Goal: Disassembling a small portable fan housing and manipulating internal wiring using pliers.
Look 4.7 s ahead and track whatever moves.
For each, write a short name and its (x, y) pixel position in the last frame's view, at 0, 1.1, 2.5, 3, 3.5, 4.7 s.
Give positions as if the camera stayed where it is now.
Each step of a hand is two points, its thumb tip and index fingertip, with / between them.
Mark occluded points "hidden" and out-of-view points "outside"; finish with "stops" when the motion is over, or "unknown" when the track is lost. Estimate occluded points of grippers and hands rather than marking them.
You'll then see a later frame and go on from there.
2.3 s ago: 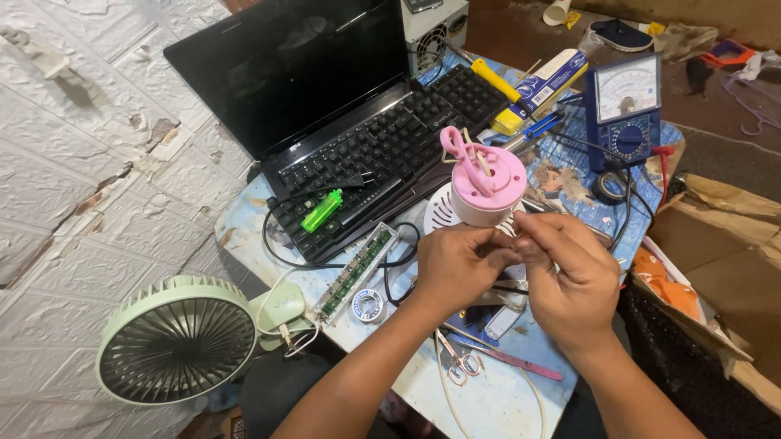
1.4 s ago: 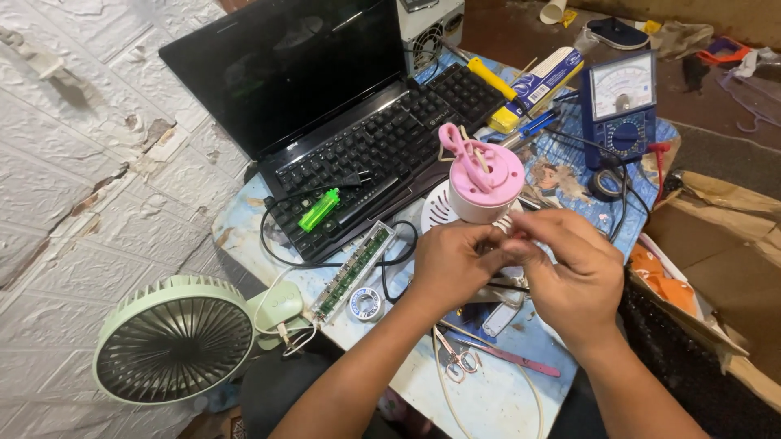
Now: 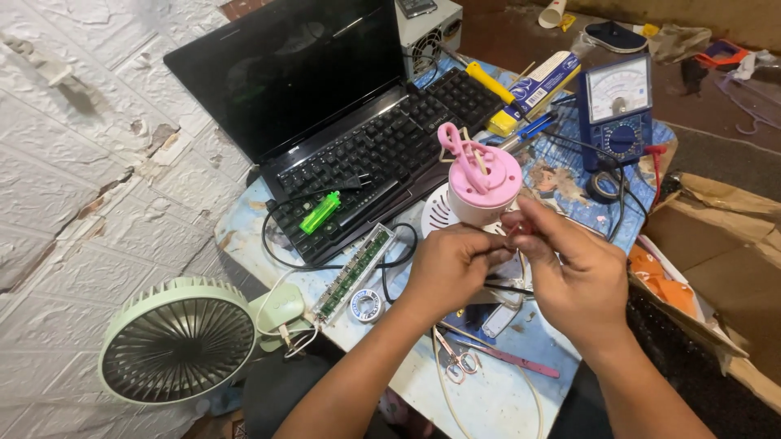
left hand: (509, 254)/(509, 248) (506, 258)/(502, 245) (479, 229)/(466, 231) (469, 230)/(465, 227) (465, 251)/(451, 242) (486, 270)/(483, 276)
right hand: (518, 231)/(519, 213) (513, 230)/(517, 209) (535, 242)/(537, 224) (489, 248)/(492, 234) (480, 248)/(484, 235) (475, 252)/(469, 244)

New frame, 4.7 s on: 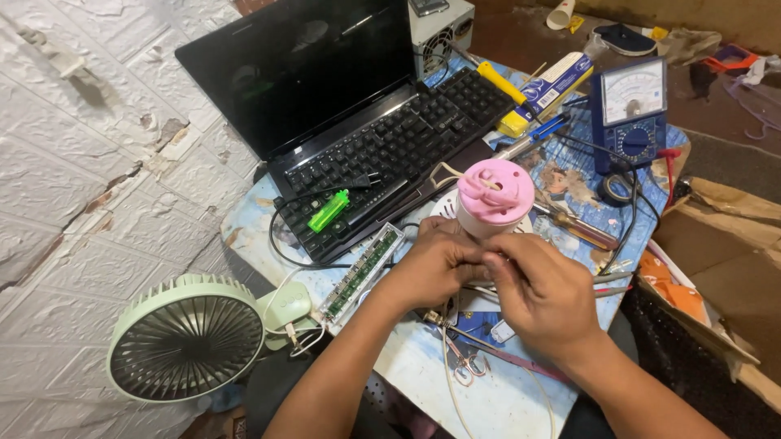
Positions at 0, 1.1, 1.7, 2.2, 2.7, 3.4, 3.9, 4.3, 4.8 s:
right hand: (486, 256)/(480, 248) (496, 265)/(479, 268) (488, 265)/(481, 253) (479, 275)/(499, 252) (502, 268)/(512, 265) (515, 275)/(518, 273) (522, 275)/(517, 272) (533, 270)/(521, 265) (528, 274)/(522, 271)

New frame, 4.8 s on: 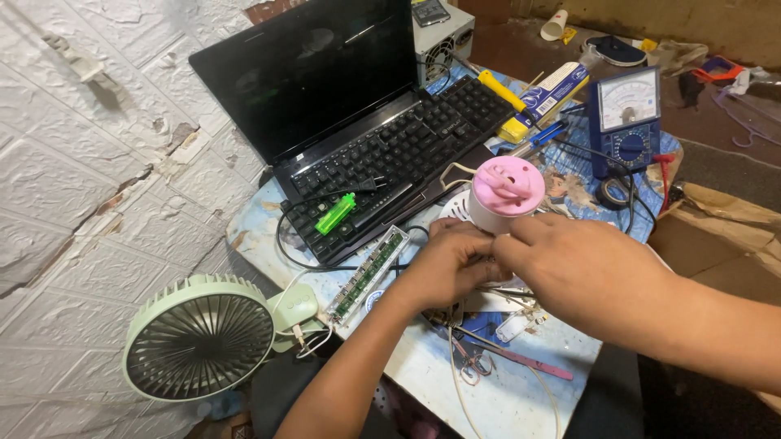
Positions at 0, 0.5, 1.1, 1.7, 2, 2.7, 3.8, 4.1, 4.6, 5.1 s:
left hand: (505, 272)/(501, 275) (505, 270)/(503, 273) (503, 273)/(503, 271) (503, 264)/(505, 258) (506, 272)/(499, 257) (488, 233)/(495, 164) (504, 234)/(487, 187) (494, 243)/(483, 188) (491, 245)/(483, 189) (494, 235)/(484, 190)
right hand: (531, 272)/(525, 269) (514, 267)/(502, 254) (509, 261)/(497, 240) (503, 268)/(515, 240) (503, 253)/(506, 236) (501, 258)/(495, 236) (551, 217)/(554, 195) (569, 243)/(570, 223) (497, 275)/(510, 248) (489, 262)/(510, 248)

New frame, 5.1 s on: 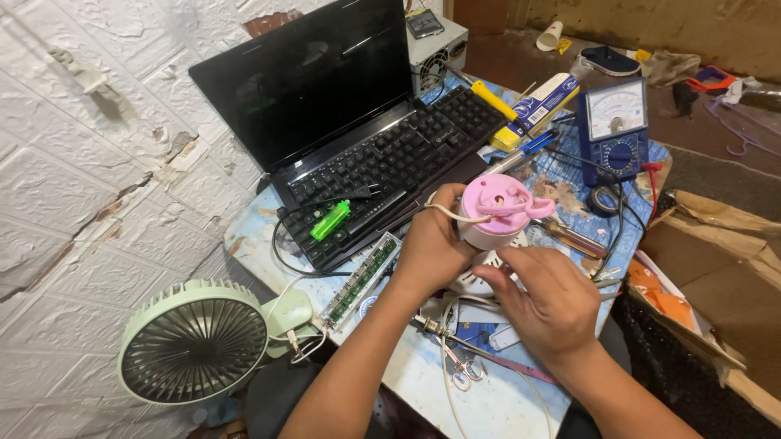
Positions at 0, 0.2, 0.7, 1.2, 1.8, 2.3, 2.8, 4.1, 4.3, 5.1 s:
left hand: (487, 243)/(477, 199) (482, 246)/(478, 201) (481, 247)/(484, 202) (487, 242)/(480, 194) (491, 287)/(503, 294) (490, 283)/(502, 289) (487, 284)/(494, 285) (498, 280)/(507, 275) (495, 281)/(504, 275) (491, 280)/(502, 278)
right hand: (480, 269)/(502, 255) (485, 272)/(498, 264) (499, 281)/(498, 274) (499, 277)/(500, 257) (497, 284)/(488, 267) (494, 281)/(527, 272) (518, 292)/(511, 292) (517, 285)/(502, 271) (518, 287)/(491, 251) (512, 297)/(499, 275)

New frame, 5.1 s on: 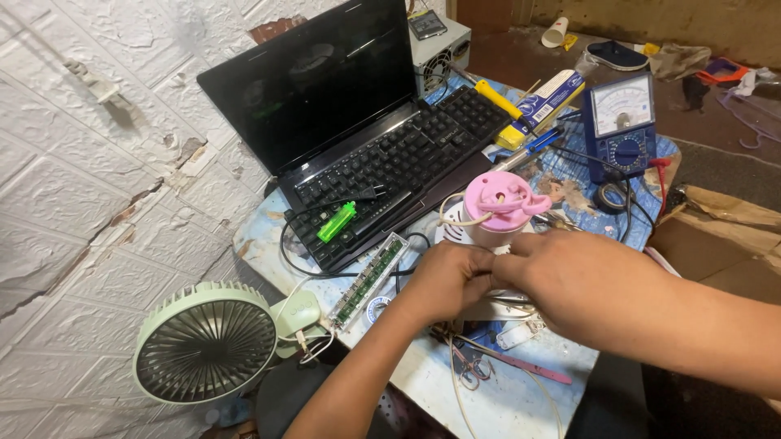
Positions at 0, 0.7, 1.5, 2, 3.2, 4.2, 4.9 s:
left hand: (495, 278)/(506, 276) (508, 275)/(509, 274) (510, 278)/(509, 270) (505, 280)/(511, 270) (499, 276)/(504, 273) (491, 251)/(475, 176) (495, 230)/(483, 184)
right hand: (516, 295)/(503, 273) (526, 280)/(521, 280) (506, 278)/(507, 252) (508, 272)/(505, 251) (513, 273)/(509, 246) (504, 255)/(496, 237) (542, 226)/(541, 204)

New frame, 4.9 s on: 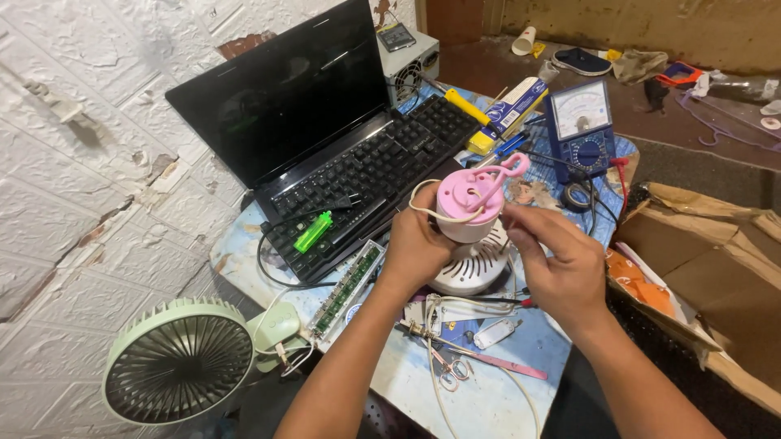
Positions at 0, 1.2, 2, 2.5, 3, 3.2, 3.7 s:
pink and white portable fan with attached wire: (469, 233) (465, 237) (466, 235) (453, 218) (435, 205) stops
left hand: (468, 235)/(454, 191) (478, 242)/(462, 191) (472, 247)/(469, 194) (466, 229)/(439, 177) (439, 200)/(428, 184) (431, 188)/(431, 183) (431, 180)/(429, 181)
right hand: (510, 229)/(508, 208) (466, 265)/(453, 256) (472, 265)/(469, 250) (564, 228)/(556, 210) (521, 254)/(520, 235) (501, 261)/(505, 238) (501, 241)/(501, 234)

